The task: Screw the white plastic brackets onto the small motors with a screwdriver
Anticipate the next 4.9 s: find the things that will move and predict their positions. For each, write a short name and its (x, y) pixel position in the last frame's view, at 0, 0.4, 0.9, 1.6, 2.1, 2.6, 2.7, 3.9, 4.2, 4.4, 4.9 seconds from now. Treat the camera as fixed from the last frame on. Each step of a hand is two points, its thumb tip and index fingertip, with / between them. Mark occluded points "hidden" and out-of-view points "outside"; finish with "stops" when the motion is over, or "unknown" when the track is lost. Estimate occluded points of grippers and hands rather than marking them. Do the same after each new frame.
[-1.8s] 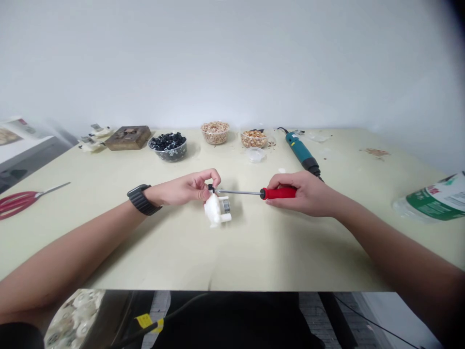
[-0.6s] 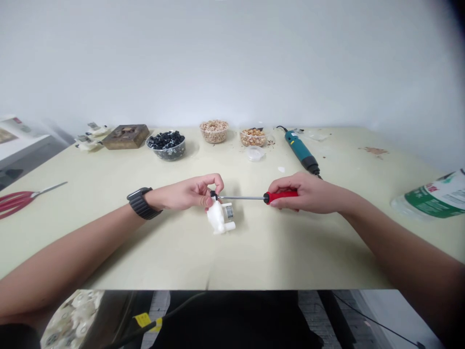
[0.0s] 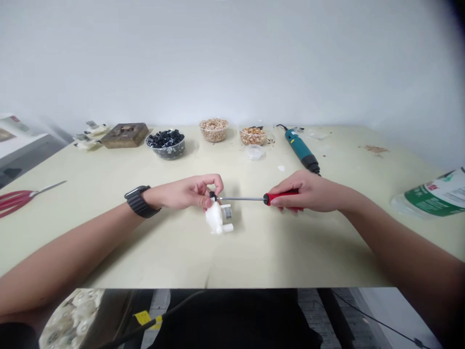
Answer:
red-handled screwdriver: (267, 199) (274, 209) (267, 184) (255, 180) (264, 171) (256, 178) stops
small motor with white plastic bracket: (217, 215) (223, 232) (234, 210) (231, 194) (216, 178) (207, 174) (207, 174) (211, 176) (211, 177) (212, 177) (208, 178)
left hand: (218, 203)/(215, 197) (226, 222)/(221, 214) (228, 195)/(223, 193) (233, 174)/(233, 192) (231, 184)/(223, 176) (216, 173)/(213, 168) (216, 173)/(213, 169) (216, 179)/(217, 173) (216, 181)/(216, 172) (216, 184)/(216, 173) (210, 185)/(213, 173)
right hand: (273, 205)/(278, 212) (277, 214)/(286, 224) (262, 197)/(264, 200) (239, 201)/(251, 194) (254, 176)/(255, 181) (257, 186)/(259, 183) (257, 186)/(258, 186) (258, 186)/(258, 187) (259, 188)/(259, 187) (263, 191)/(263, 185) (260, 189)/(260, 185)

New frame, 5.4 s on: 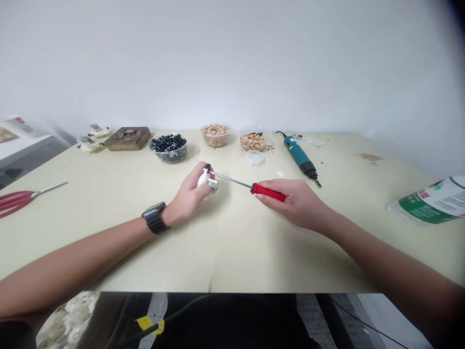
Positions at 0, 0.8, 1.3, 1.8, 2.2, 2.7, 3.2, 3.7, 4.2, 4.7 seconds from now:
left hand: (212, 189)/(213, 179) (211, 189)/(212, 180) (212, 190)/(213, 181) (210, 190)/(212, 181) (211, 188)/(213, 173) (213, 190)/(214, 168) (213, 190)/(213, 171) stops
right hand: (259, 195)/(258, 198) (259, 196)/(258, 190) (259, 203)/(264, 197) (257, 199)/(262, 208) (255, 200)/(259, 198) (258, 199)/(258, 193) (262, 193)/(260, 187) (258, 198)/(260, 204) (263, 195)/(262, 192) (262, 195)/(268, 190)

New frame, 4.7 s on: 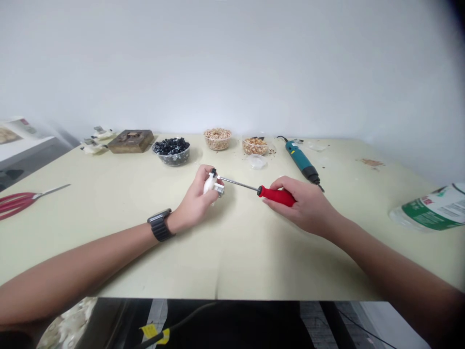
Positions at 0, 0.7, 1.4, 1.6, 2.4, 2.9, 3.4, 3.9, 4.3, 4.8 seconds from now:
red-handled screwdriver: (262, 191) (262, 192) (262, 193) (261, 187) (261, 196) (265, 201) (261, 188) (260, 193) (261, 192) (263, 188)
small motor with white plastic bracket: (213, 185) (213, 187) (211, 183) (211, 184) (212, 190) (213, 192) (213, 185) (214, 187) (218, 190) (220, 192)
left hand: (220, 193)/(216, 177) (220, 194)/(216, 177) (216, 195)/(218, 177) (217, 194)/(218, 181) (216, 199)/(218, 187) (217, 203)/(221, 189) (218, 196)/(219, 173) (222, 194)/(221, 171) (224, 187)/(223, 184) (229, 196)/(225, 186)
right hand: (266, 199)/(272, 195) (268, 199)/(266, 198) (266, 200)/(268, 195) (271, 194)/(268, 186) (265, 204)/(265, 208) (267, 207)/(265, 217) (268, 196)/(269, 193) (263, 206)/(269, 201) (267, 200)/(266, 199) (271, 193)/(271, 190)

